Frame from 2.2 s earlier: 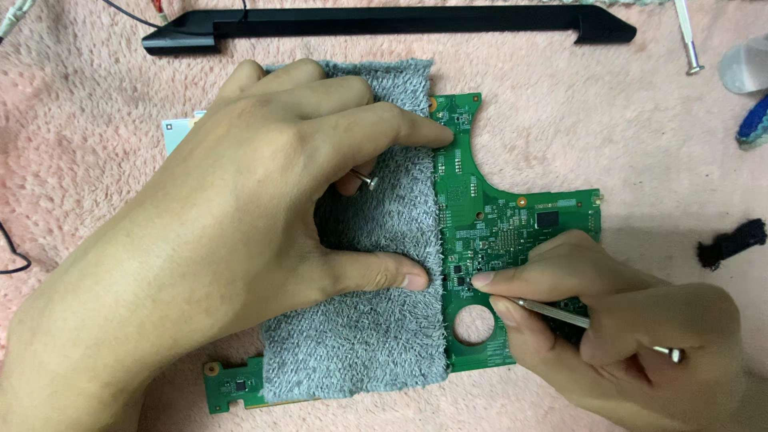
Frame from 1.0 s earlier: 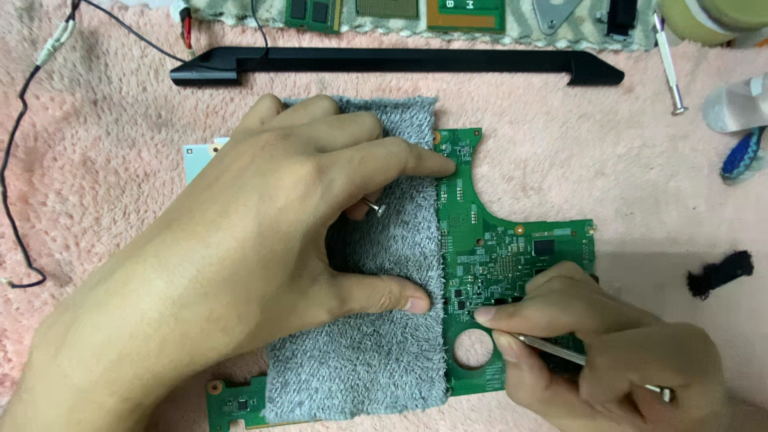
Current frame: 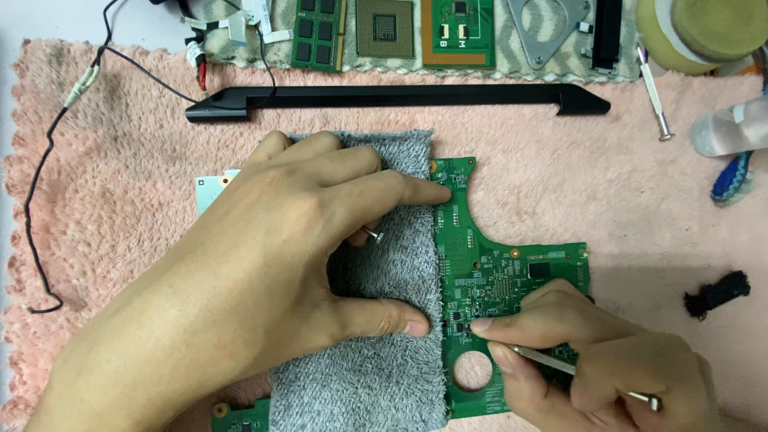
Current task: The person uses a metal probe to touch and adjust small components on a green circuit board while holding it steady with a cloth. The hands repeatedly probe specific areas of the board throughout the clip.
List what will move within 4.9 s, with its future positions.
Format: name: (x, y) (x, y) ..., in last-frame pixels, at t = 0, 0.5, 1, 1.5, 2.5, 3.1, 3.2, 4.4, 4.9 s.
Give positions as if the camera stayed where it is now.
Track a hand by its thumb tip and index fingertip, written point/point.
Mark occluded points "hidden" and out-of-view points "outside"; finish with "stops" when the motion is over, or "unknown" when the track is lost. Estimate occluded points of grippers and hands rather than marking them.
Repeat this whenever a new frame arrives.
silver precision screwdriver: (562, 366) (564, 361) (563, 360) (563, 358) (544, 359) (549, 363) (551, 363) (530, 357) (570, 331)
left hand: (426, 343)/(442, 197) (426, 343)/(443, 199) (429, 344)/(446, 198) (427, 345)/(444, 203) (413, 342)/(431, 200) (416, 350)/(432, 204) (416, 352)/(433, 206) (434, 362)/(460, 200) (455, 362)/(487, 205)
right hand: (512, 359)/(595, 410) (515, 357)/(598, 404) (515, 360)/(592, 410) (511, 351)/(602, 407) (492, 347)/(562, 400) (482, 349)/(569, 412) (493, 346)/(582, 424) (485, 369)/(560, 378) (528, 339)/(608, 349)

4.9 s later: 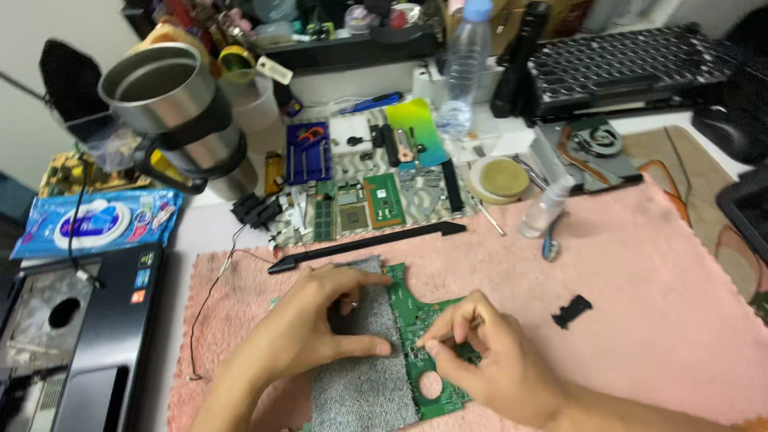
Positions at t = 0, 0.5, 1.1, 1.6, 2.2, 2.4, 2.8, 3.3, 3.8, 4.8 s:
silver precision screwdriver: (451, 336) (472, 308) (474, 334) (466, 351) (464, 348) (465, 349) (467, 349) (469, 351) (460, 347) (469, 348)
silver precision screwdriver: hidden hidden (317, 256) (351, 278) (355, 282) stops
left hand: (391, 355)/(396, 285) (379, 289)/(396, 238) (334, 258)/(328, 280) (363, 272)/(354, 281) (366, 273)/(358, 285) (368, 272)/(357, 285) (370, 275)/(358, 286) (372, 274)/(354, 286) (369, 270)/(358, 284) (371, 279)/(355, 287)
right hand: (436, 348)/(468, 339) (452, 319)/(483, 312) (456, 350)/(473, 335) (441, 362)/(461, 355) (437, 360)/(463, 351) (436, 361)/(459, 354) (442, 365)/(461, 356) (439, 363)/(459, 358) (432, 362)/(450, 355) (447, 361)/(463, 336)

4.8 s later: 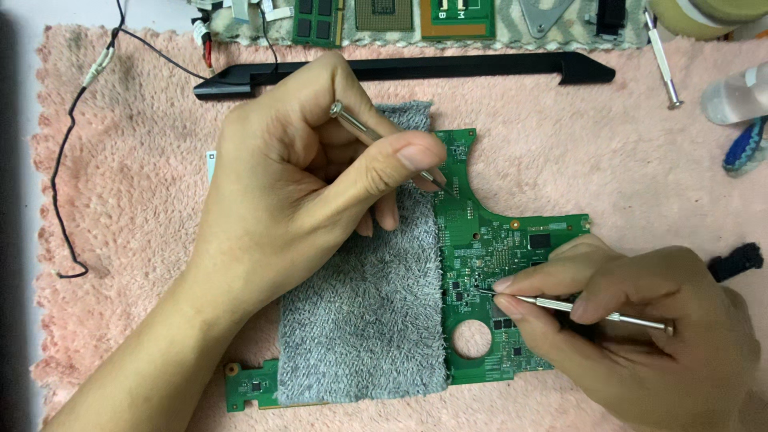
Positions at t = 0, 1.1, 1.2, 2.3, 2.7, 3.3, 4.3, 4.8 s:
silver precision screwdriver: (574, 308) (576, 312) (575, 312) (560, 313) (552, 315) (578, 309) stops
silver precision screwdriver: (390, 150) (393, 152) (394, 149) (391, 152) (393, 156) (392, 153) (387, 131) (380, 110)
left hand: (431, 148)/(385, 156) (435, 151)/(381, 158) (432, 145)/(385, 156) (433, 151)/(379, 160) (438, 157)/(382, 163) (434, 155)/(384, 161) (398, 104)/(400, 140) (375, 82)/(440, 115)
right hand: (515, 306)/(576, 292) (507, 298)/(583, 337) (509, 306)/(583, 337) (496, 300)/(582, 353) (486, 301)/(567, 349) (502, 292)/(599, 338) (509, 299)/(594, 343) (505, 299)/(591, 344)

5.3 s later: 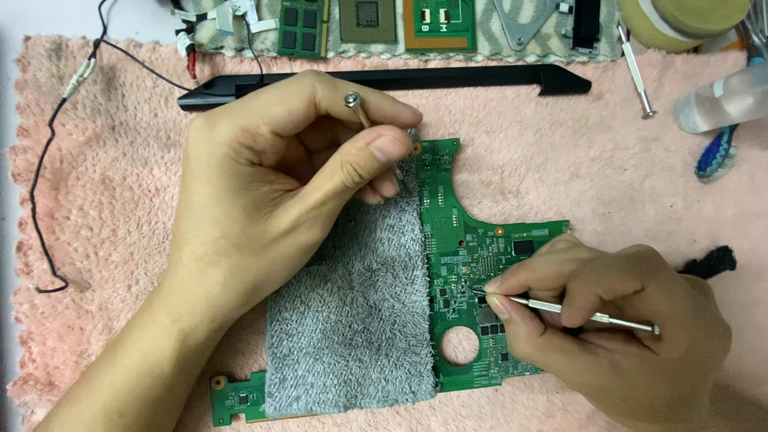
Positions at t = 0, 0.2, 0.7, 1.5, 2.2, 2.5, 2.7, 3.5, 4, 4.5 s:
silver precision screwdriver: (564, 310) (562, 310) (565, 308) (563, 306) (567, 301) (569, 301) (562, 301) (542, 290) (562, 289) (596, 303)
left hand: (404, 139)/(403, 125) (403, 143)/(369, 139) (397, 137)/(340, 145) (405, 143)/(348, 148) (408, 141)/(351, 150) (404, 143)/(347, 147) (408, 149)/(353, 153) (410, 152)/(364, 157) (406, 128)/(372, 147) (405, 123)/(388, 147)
right hand: (492, 296)/(565, 309) (489, 293)/(562, 317) (497, 292)/(579, 320) (489, 291)/(576, 332) (500, 290)/(582, 323) (500, 292)/(577, 325) (493, 290)/(576, 328) (513, 285)/(537, 297) (515, 306)/(557, 310) (519, 317)/(592, 329)

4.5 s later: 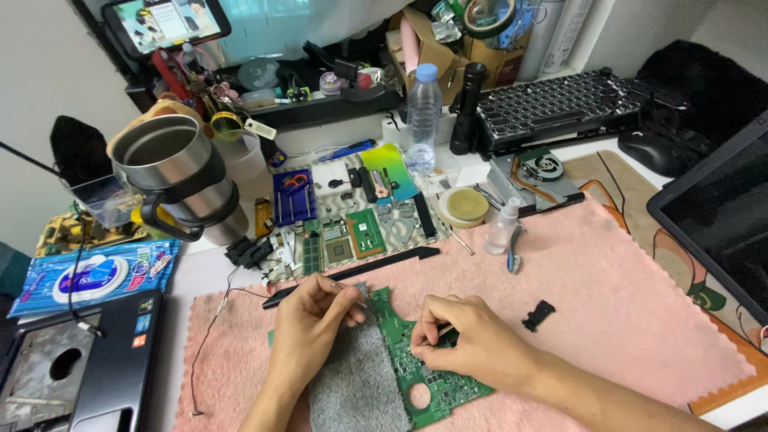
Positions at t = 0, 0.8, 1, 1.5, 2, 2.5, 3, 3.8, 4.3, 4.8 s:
silver precision screwdriver: (440, 332) (439, 313) (438, 312) (437, 319) (435, 333) (434, 352) (444, 352) stops
right hand: (419, 353)/(439, 341) (428, 332)/(436, 311) (426, 334)/(428, 301) (418, 340)/(437, 321) (423, 353)/(436, 332) (418, 366)/(427, 351) (426, 370)/(440, 356) (424, 368)/(441, 356) (422, 368)/(445, 360) (423, 370)/(439, 355)

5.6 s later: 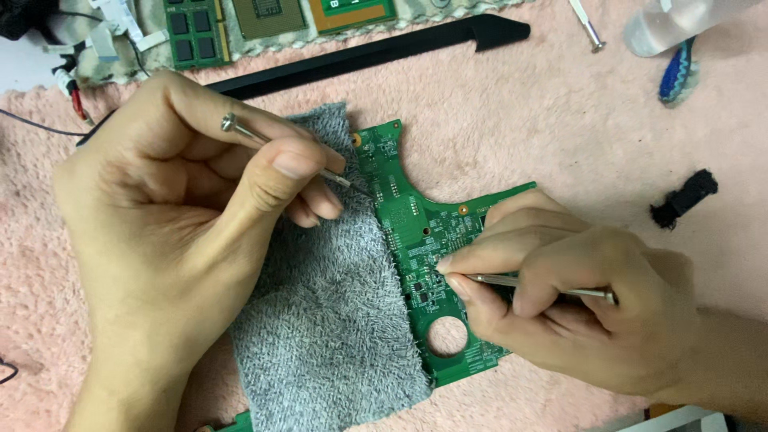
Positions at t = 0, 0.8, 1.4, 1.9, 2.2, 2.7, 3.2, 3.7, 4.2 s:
silver precision screwdriver: (523, 283) (526, 275) (523, 276) (528, 272) (528, 274) (526, 272) (518, 274) (520, 276) (528, 267)
silver precision screwdriver: (300, 160) (280, 154) (296, 162) (292, 163) (291, 164) stops
left hand: (349, 133)/(305, 146) (305, 147)/(254, 154) (318, 143)/(263, 166) (318, 141)/(262, 168) (318, 142)/(266, 166) (314, 145)/(262, 165) (312, 148)/(258, 171) (312, 148)/(258, 167) (312, 146)/(257, 164)
right hand: (457, 290)/(528, 307) (456, 291)/(517, 309) (454, 281)/(531, 287) (462, 269)/(542, 288) (464, 275)/(540, 288) (465, 279)/(528, 288) (459, 289)/(516, 275) (456, 288)/(521, 280) (456, 269)/(530, 269)

